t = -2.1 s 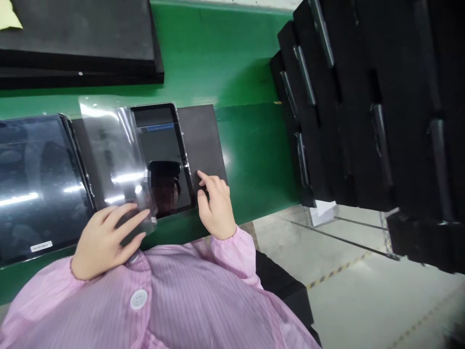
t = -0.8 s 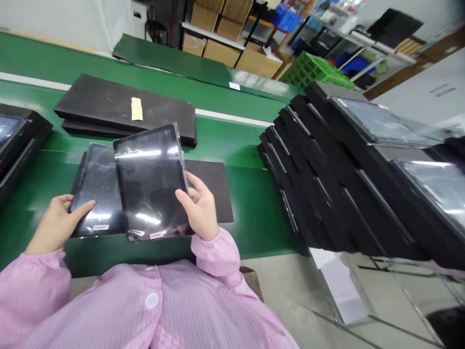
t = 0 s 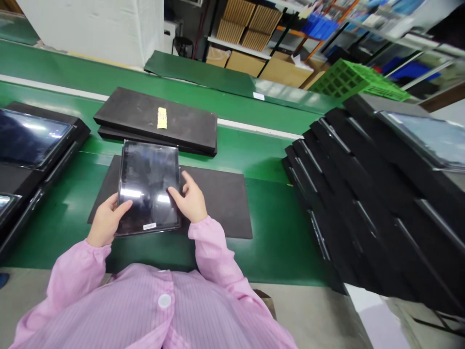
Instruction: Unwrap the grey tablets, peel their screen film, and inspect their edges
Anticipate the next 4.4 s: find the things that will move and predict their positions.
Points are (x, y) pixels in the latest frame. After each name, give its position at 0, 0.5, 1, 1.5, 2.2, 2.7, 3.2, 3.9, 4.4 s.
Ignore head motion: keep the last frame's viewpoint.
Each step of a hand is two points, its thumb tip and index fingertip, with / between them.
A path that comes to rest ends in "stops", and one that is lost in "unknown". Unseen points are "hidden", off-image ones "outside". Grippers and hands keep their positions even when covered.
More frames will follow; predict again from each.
grey tablet: (150, 187) (185, 183) (182, 172) (193, 173) (194, 169) (197, 169) (191, 173) (192, 180) (194, 188)
grey tablet: (147, 191) (187, 173) (195, 167) (203, 174) (204, 171) (208, 170) (202, 174) (203, 181) (204, 189)
left hand: (135, 199)/(131, 194) (157, 192)/(153, 187) (152, 120)/(173, 132) (186, 119)/(193, 136) (189, 117)/(197, 138) (192, 120)/(207, 125) (189, 123)/(203, 132) (186, 128)/(203, 131) (189, 132)/(206, 135)
right hand: (170, 187)/(179, 174) (191, 193)/(194, 193) (175, 197)/(185, 176) (208, 197)/(205, 161) (208, 191)/(212, 161) (210, 188)/(216, 159) (206, 192)/(209, 162) (205, 200)/(207, 166) (200, 207)/(207, 167)

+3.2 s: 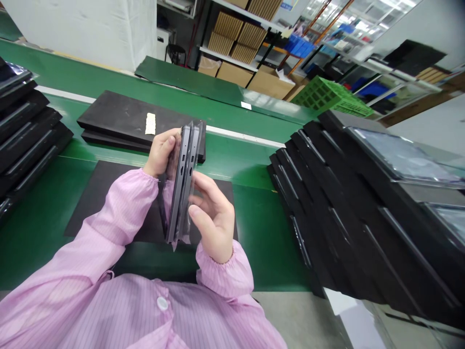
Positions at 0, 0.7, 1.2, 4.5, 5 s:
grey tablet: (176, 182) (176, 189) (177, 197) (179, 176) (175, 171)
grey tablet: (186, 183) (187, 190) (187, 199) (190, 174) (183, 169)
left hand: (172, 133)/(188, 141) (169, 138)/(189, 141) (171, 143)/(191, 145) unknown
right hand: (186, 205)/(189, 174) (186, 213)/(188, 178) (181, 220)/(188, 179) (170, 233)/(181, 207) (178, 230)/(180, 208)

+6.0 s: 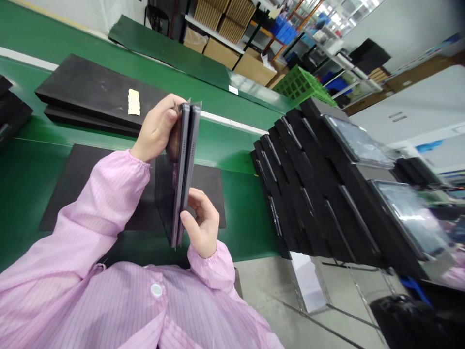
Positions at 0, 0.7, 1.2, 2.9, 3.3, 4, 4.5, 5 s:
grey tablet: (175, 174) (183, 192) (187, 187) (196, 148) (196, 144) (189, 159) (178, 156) (175, 151)
grey tablet: (187, 174) (193, 192) (199, 187) (209, 148) (209, 143) (203, 160) (187, 154) (182, 150)
left hand: (173, 109)/(186, 117) (182, 128)/(204, 116) (176, 105)/(185, 134) (190, 84)/(176, 117) (185, 86)/(179, 117) unknown
right hand: (179, 211)/(180, 193) (164, 209)/(186, 179) (169, 213)/(187, 192) (220, 176)/(208, 162) (212, 182)/(211, 161) (196, 200)/(204, 170) (178, 212)/(189, 180) (190, 194)/(185, 188)

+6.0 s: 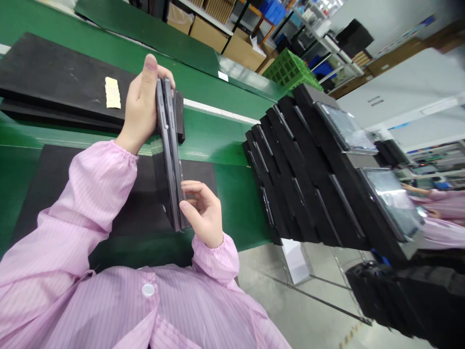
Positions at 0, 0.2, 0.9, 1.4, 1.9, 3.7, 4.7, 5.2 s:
grey tablet: (166, 156) (169, 161) (182, 175) (197, 191) (198, 192) (160, 203) hidden hidden
grey tablet: (174, 154) (178, 160) (193, 176) (207, 193) (208, 195) (172, 205) (158, 173) (154, 176)
left hand: (139, 54)/(171, 91) (132, 72)/(177, 95) (191, 93)/(214, 98) (214, 191)/(254, 114) (216, 189)/(254, 122) (160, 196)/(181, 156) (147, 209)/(148, 196) (143, 212)/(147, 196)
right hand: (178, 202)/(179, 193) (177, 194)/(180, 183) (193, 138)/(201, 106) (211, 171)/(214, 117) (214, 165)/(217, 117) (192, 155)/(172, 167) (110, 246)/(111, 249) (143, 218)/(147, 222)

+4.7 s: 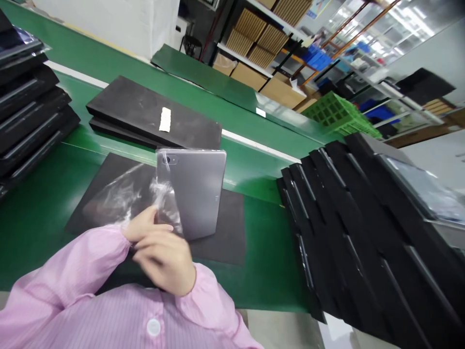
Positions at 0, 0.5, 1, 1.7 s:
grey tablet: (190, 194) (187, 196) (182, 195) (124, 190)
clear plastic film: (131, 201) (143, 204) (180, 194) (125, 189)
left hand: (175, 227)/(175, 213) (171, 230)/(176, 214) (171, 225)/(171, 208) (111, 210)/(111, 199)
right hand: (140, 256)/(139, 260) (181, 239)/(181, 243) (206, 230)/(210, 220) (219, 257)/(223, 244)

